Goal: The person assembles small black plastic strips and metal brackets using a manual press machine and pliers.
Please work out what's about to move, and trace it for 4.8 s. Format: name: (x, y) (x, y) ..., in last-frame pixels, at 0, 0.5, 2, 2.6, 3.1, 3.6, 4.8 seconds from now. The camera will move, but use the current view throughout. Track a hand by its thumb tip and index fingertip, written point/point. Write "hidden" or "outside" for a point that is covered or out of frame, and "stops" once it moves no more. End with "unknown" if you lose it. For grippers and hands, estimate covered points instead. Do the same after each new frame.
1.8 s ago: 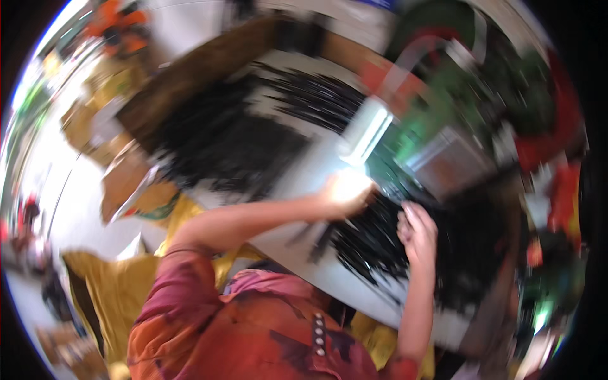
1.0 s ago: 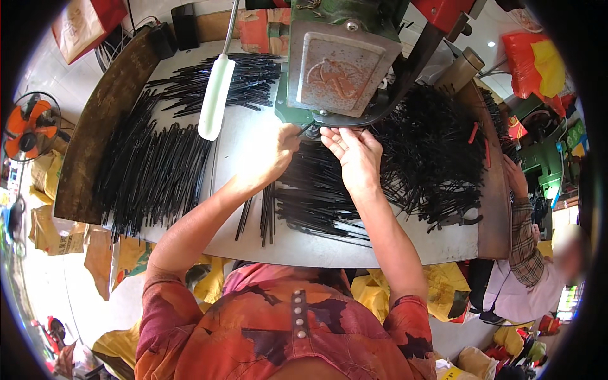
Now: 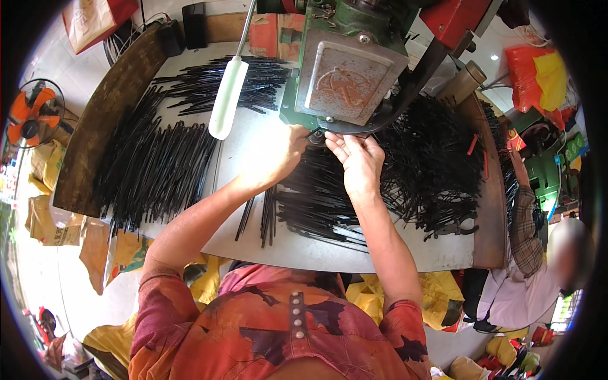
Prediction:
black hinged strip assembly: (312, 134) (311, 134) (380, 160) (358, 156) (319, 139) (318, 139) (296, 185)
left hand: (301, 141)/(304, 132) (301, 141)/(304, 139) (265, 175)/(267, 167) (295, 152)/(296, 146) (290, 148)/(297, 135) (290, 147)/(294, 137) (302, 178)/(300, 193)

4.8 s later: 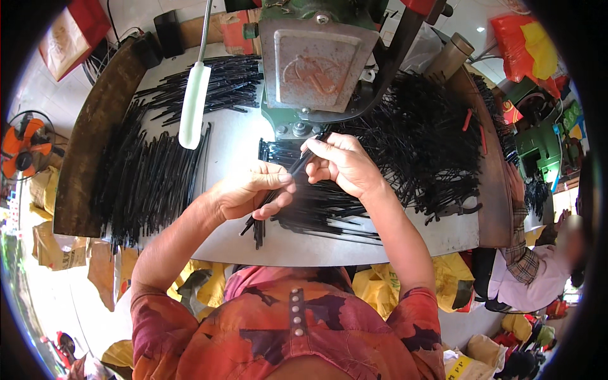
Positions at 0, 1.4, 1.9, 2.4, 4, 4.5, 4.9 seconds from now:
black hinged strip assembly: (283, 182) (303, 125) (292, 128) (272, 178) (266, 174) (266, 175) (271, 179)
thin black wire rod: hidden hidden hidden hidden (344, 179) (346, 185) (326, 197)
left hand: (288, 175)/(288, 191) (286, 120)/(294, 130) (275, 120)/(282, 131) (285, 146)/(284, 143) (288, 151)/(289, 147) (288, 149)/(287, 148) (292, 149)/(286, 156)
right hand: (314, 141)/(306, 149) (344, 123)/(332, 124) (421, 171)/(420, 159) (399, 152)/(398, 145) (310, 131)/(308, 136) (310, 133)/(309, 138) (308, 139)/(307, 144)

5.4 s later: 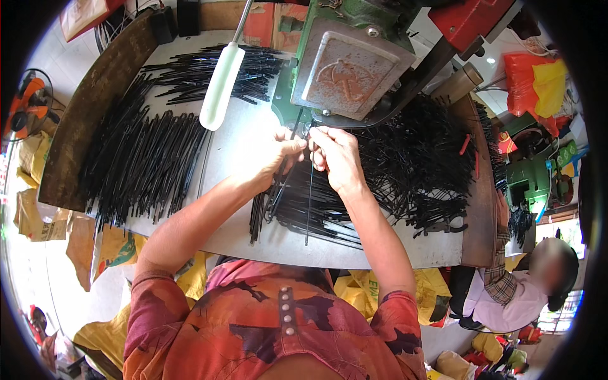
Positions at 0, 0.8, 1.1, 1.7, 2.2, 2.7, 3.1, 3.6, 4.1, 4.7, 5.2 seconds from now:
black hinged strip assembly: (284, 173) (251, 162) (207, 150) (204, 157) stops
thin black wire rod: (310, 188) (272, 166) hidden hidden hidden hidden hidden hidden hidden hidden hidden
black hinged strip assembly: hidden hidden hidden hidden (296, 138) (293, 130) (282, 132) (292, 132) (300, 128) stops
left hand: (305, 144)/(297, 148) (278, 137)/(272, 134) (224, 144)/(220, 132) (296, 188)/(304, 183) (286, 148)/(295, 141) (277, 145)/(287, 131) (269, 134)/(270, 132) (289, 140)/(295, 123) (291, 138)/(295, 131) stops
right hand: (313, 129)/(311, 140) (385, 154)/(381, 155) (379, 170)/(377, 166) (358, 158)/(359, 154) (363, 132)/(365, 131) (343, 128)/(338, 128) (344, 130)/(342, 128) (340, 130)/(337, 127) (337, 128)/(334, 125) stops

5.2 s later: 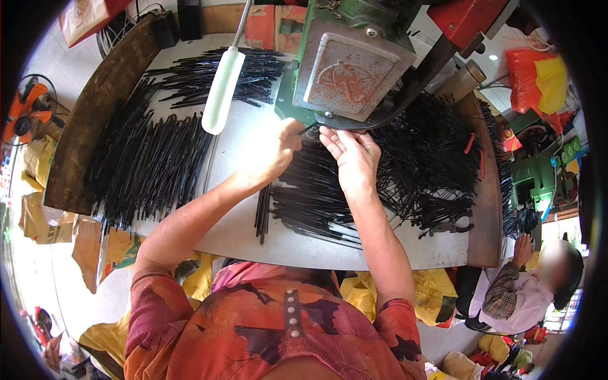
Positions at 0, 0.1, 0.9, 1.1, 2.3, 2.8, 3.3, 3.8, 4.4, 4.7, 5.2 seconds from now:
black hinged strip assembly: (306, 129) (306, 129) (337, 164) (337, 177) (314, 142) (314, 138) (314, 138) (314, 139) (277, 174) (301, 153) (310, 125)
left hand: (294, 138)/(301, 130) (293, 139)/(300, 130) (319, 156)/(317, 162) (306, 173)/(300, 173) (289, 144)/(295, 132) (290, 140)/(299, 129) (290, 140)/(299, 128) (280, 142)/(298, 128) (291, 166)/(285, 179) (291, 172)/(287, 163) (300, 127)/(306, 139)
right hand: (341, 128)/(338, 125) (340, 128)/(338, 125) (350, 150)/(349, 147) (341, 163)/(341, 162) (322, 131)/(320, 143) (322, 130)/(319, 141) (320, 130)/(318, 142) (319, 131)/(319, 142) (309, 134)/(303, 140) (326, 140)/(321, 142) (355, 122)/(347, 123)

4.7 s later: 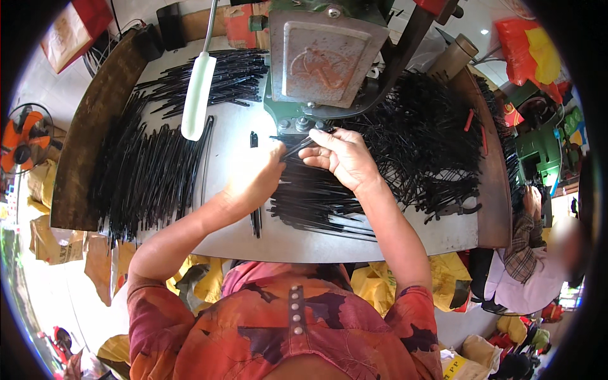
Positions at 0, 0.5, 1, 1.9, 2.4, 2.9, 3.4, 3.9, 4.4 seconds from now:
black hinged strip assembly: (295, 148) (300, 119) (301, 116) (301, 116) (303, 119) (301, 122) (270, 175) (267, 171) (272, 169)
left hand: (287, 168)/(282, 159) (290, 122)/(297, 133) (287, 109)/(294, 120) (289, 111)/(296, 121) (291, 112)/(298, 123) (284, 114)/(290, 123) (285, 139)/(284, 135) (293, 147)/(293, 137) (294, 145)/(294, 133)
right hand: (317, 132)/(313, 134) (346, 110)/(338, 112) (347, 115)/(339, 116) (346, 112)/(337, 113) (355, 118)/(347, 122) (395, 221)/(391, 218) (352, 154)/(351, 147) (315, 126)/(312, 131) (314, 126)/(310, 131)

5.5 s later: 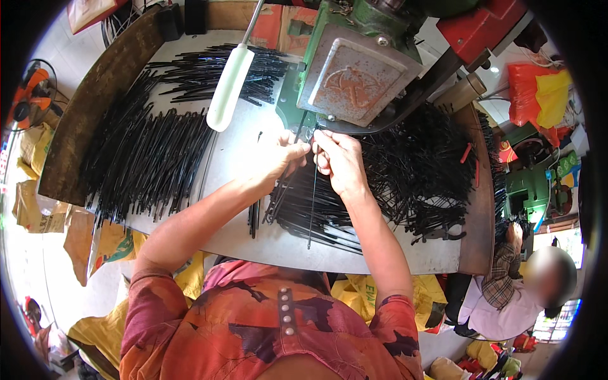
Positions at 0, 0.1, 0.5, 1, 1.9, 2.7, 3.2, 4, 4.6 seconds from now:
black hinged strip assembly: (287, 171) (287, 171) (284, 171) (286, 171) (286, 173) (249, 159) (212, 164) stops
thin black wire rod: (313, 195) (311, 195) (310, 194) (304, 193) (302, 194) (260, 174) hidden hidden hidden
small bunch of black strips: hidden hidden hidden hidden hidden (328, 240) (311, 236) (353, 225) (372, 198)
left hand: (308, 146)/(301, 153) (307, 145)/(300, 153) (305, 146)/(299, 150) (308, 143)/(298, 148) (308, 145)/(298, 152) (277, 136)/(263, 143) (210, 158)/(206, 136) (348, 206)/(352, 194) (405, 166)/(406, 168)
right hand: (318, 132)/(315, 143) (317, 132)/(315, 143) (317, 132)/(315, 143) (317, 130)/(314, 143) (317, 133)/(314, 144) (363, 255)/(366, 236) (359, 247)/(355, 243) (365, 225)/(369, 220) (338, 231)/(335, 230)

